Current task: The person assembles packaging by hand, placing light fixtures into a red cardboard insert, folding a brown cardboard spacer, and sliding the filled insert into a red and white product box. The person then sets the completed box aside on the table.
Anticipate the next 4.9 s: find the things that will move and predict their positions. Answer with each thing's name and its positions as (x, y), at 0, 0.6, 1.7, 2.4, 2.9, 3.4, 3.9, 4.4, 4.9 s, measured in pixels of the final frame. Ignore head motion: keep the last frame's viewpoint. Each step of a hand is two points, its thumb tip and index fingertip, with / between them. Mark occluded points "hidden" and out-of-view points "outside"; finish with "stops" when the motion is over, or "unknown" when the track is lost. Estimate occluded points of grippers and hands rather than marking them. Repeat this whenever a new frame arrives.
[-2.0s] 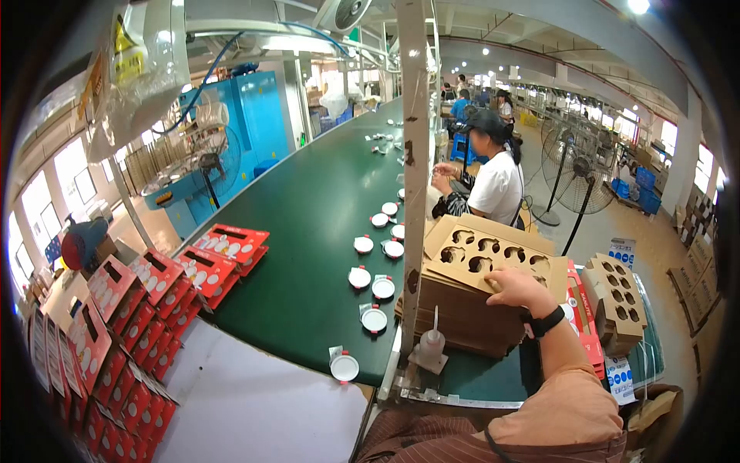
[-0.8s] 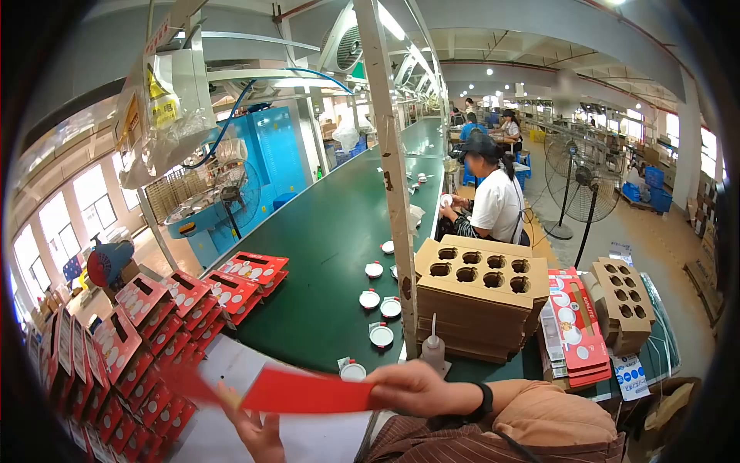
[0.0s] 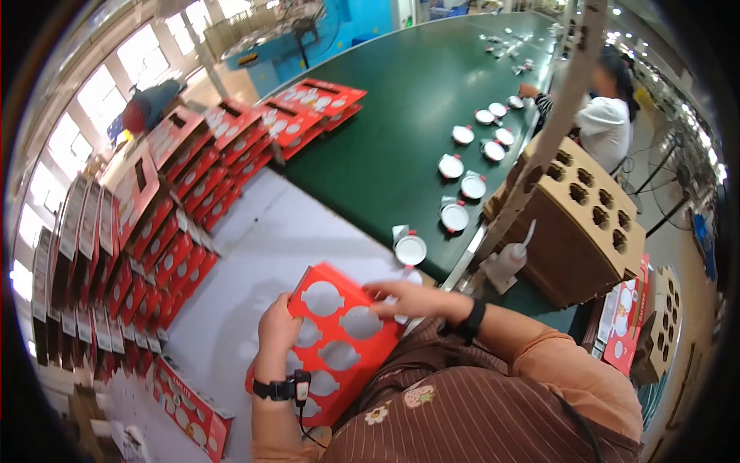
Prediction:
red cardboard insert with eight holes: (327, 345) (320, 339) (320, 339) (313, 356) (319, 344) (312, 347) (327, 343) stops
round white light fixture: (409, 249) (399, 257) (361, 314) (381, 293) (347, 283) (345, 291) (348, 301) (351, 306) (357, 305)
left hand: (303, 310)/(291, 296) (341, 305)/(324, 274) (357, 322)/(351, 299) (343, 322)/(335, 312) (324, 306)/(330, 307) (336, 307)/(337, 311) (344, 314)/(337, 320) (351, 320)/(339, 327) (359, 318)/(344, 323)
right hand: (375, 303)/(372, 287) (398, 261)/(406, 243) (372, 317)/(360, 298) (387, 290)/(383, 280) (349, 277)/(353, 266) (350, 285)/(351, 280) (357, 291)/(363, 269) (363, 298)/(363, 280) (368, 295)/(368, 296)

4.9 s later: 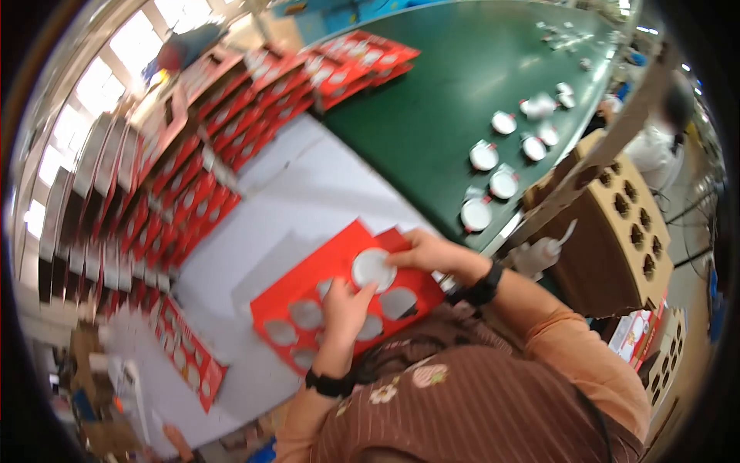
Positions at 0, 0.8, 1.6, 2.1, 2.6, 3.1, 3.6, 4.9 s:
red cardboard insert with eight holes: (338, 303) (327, 285) (326, 281) (320, 280) (320, 280) (320, 280) (320, 293) (361, 262)
round white light fixture: (373, 270) (367, 262) (360, 246) stops
round white light fixture: (475, 214) (475, 214) (457, 219) (400, 271) (400, 279) (396, 286) (373, 280) (387, 287)
left hand: (372, 284)/(356, 286) (355, 253)/(341, 274) (343, 264)/(330, 243) (385, 276)/(384, 255) (392, 289)/(391, 263) (369, 303)/(357, 279) (356, 292)/(352, 289) (371, 289)/(365, 288)
right hand: (387, 262)/(386, 262) (382, 262)/(385, 253) (455, 224)/(471, 217) (400, 272)/(400, 252) (407, 290)/(405, 272) (405, 289)/(402, 268) (381, 279)/(388, 264) (389, 276)/(391, 273)

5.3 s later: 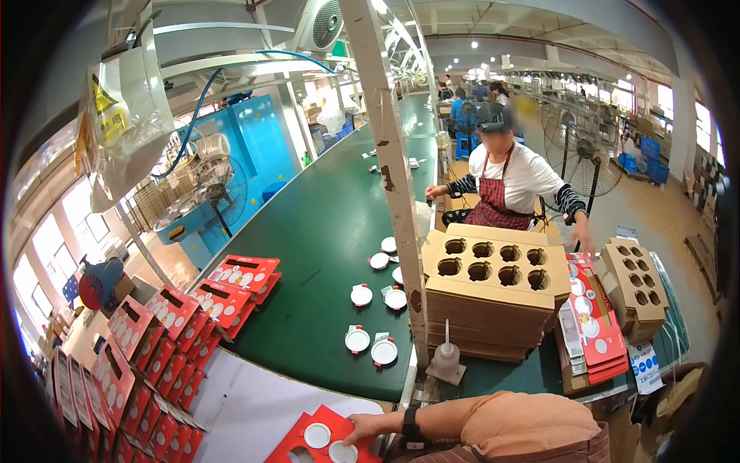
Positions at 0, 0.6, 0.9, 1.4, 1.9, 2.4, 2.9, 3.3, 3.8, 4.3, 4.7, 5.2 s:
red cardboard insert with eight holes: (318, 444) outside (298, 462) (301, 461) outside outside outside outside outside stops
round white light fixture: (342, 451) (319, 455) (311, 455) (311, 461) stops
round white light fixture: (384, 352) (384, 352) (384, 352) (378, 357) (338, 406) (328, 452) (325, 450) (307, 440) (306, 454) stops
left hand: (342, 462)/outside (345, 459)/outside (339, 457)/(330, 457) (333, 462)/(317, 460) (328, 450)/(309, 432) (329, 459)/(312, 441) (326, 459)/(307, 444) (288, 453)/(288, 454) outside outside stops
right hand: (344, 444)/(347, 424) (348, 442)/(346, 433) (347, 444)/(343, 434) (379, 363)/(388, 341) (350, 409)/(325, 372) (343, 452)/(331, 438) (336, 448)/(331, 441) (314, 437)/(314, 429) (313, 449)/(315, 438) (314, 448)/(315, 442) (321, 452)/(315, 442) (329, 453)/(303, 441)

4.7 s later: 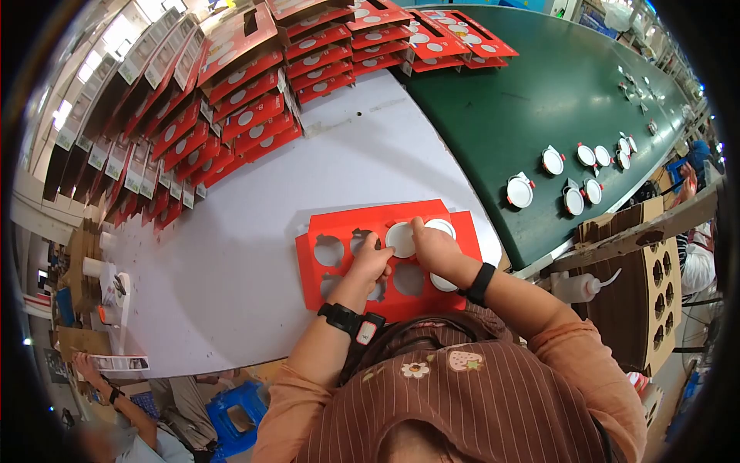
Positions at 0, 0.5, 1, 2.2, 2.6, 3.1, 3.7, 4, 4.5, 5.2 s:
red cardboard insert with eight holes: (387, 259) (387, 260) (391, 259) (376, 237) (376, 237) (372, 239) (385, 246) (387, 243) (386, 240) (391, 234)
round white light fixture: (401, 240) (400, 241) (408, 242) (398, 216) stops
round white light fixture: (519, 192) (519, 192) (519, 192) (453, 222) (441, 262) (419, 250) (411, 254) (410, 250) stops
left hand: (393, 248)/(380, 240) (390, 250)/(377, 238) (397, 251)/(379, 235) (438, 236)/(452, 204) (431, 271)/(436, 240) (374, 248)/(374, 252) (392, 262)/(392, 263) (399, 265)/(394, 263) (405, 264)/(396, 253) (401, 257)/(386, 246)
right hand: (414, 244)/(420, 231) (421, 254)/(412, 220) (428, 275)/(420, 242) (468, 226)/(474, 206) (450, 265)/(449, 241) (426, 245)/(429, 238) (418, 249)/(425, 245) (420, 242)/(426, 236) (426, 249)/(427, 231) (434, 282)/(417, 257)

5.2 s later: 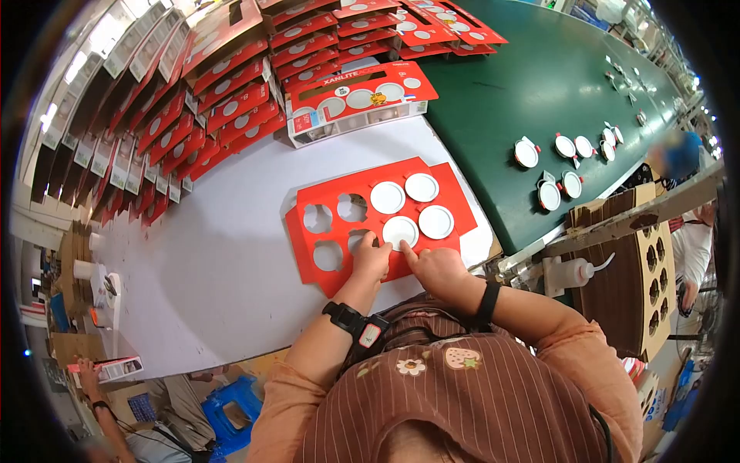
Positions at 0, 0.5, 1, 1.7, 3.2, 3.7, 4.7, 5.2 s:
red cardboard insert with eight holes: (379, 221) (380, 222) (375, 224) (375, 224) (400, 241) stops
round white light fixture: (400, 233) (414, 245) stops
round white light fixture: (549, 196) (545, 198) (500, 185) (406, 235) (381, 223) (379, 224) (382, 229) (387, 228)
left hand: (390, 243)/(374, 233) (386, 249)/(372, 237) (383, 240)/(383, 216) (394, 246)/(384, 213) (372, 236)/(353, 226) (376, 237)/(360, 226) stops
right hand: (425, 269)/(407, 243) (546, 198)/(565, 202) (500, 193)/(508, 179) (416, 234)/(411, 214) (396, 218)/(397, 209) (397, 219)/(397, 208) (397, 254)/(393, 237) (399, 221)/(404, 219)

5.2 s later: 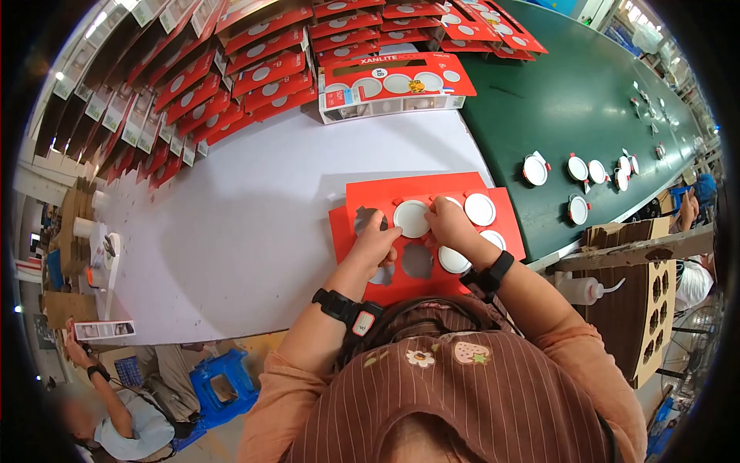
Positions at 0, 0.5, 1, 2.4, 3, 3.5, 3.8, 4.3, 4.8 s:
red cardboard insert with eight holes: (425, 237) (421, 241) (417, 237) (422, 214) (420, 216) (422, 218) (423, 219) (425, 217) (428, 209)
round white light fixture: (412, 219) (407, 221) (399, 221) (405, 198) stops
round white light fixture: (534, 170) (534, 170) (534, 170) (444, 243) (419, 236) (417, 238) (414, 238) (417, 240) (412, 233)
left hand: (400, 230)/(383, 217) (398, 232)/(381, 215) (390, 233)/(380, 223) (434, 251)/(434, 219) (395, 244)/(386, 236) (406, 253)/(395, 240) (408, 252)/(391, 238) (409, 252)/(392, 240) (401, 244)/(392, 233)
right hand: (426, 213)/(430, 212) (422, 220)/(430, 214) (421, 236)/(426, 227) (452, 244)/(451, 225) (426, 233)/(437, 223) (428, 232)/(432, 230) (431, 235)/(436, 224) (438, 272)/(431, 247) (552, 204)/(578, 194)

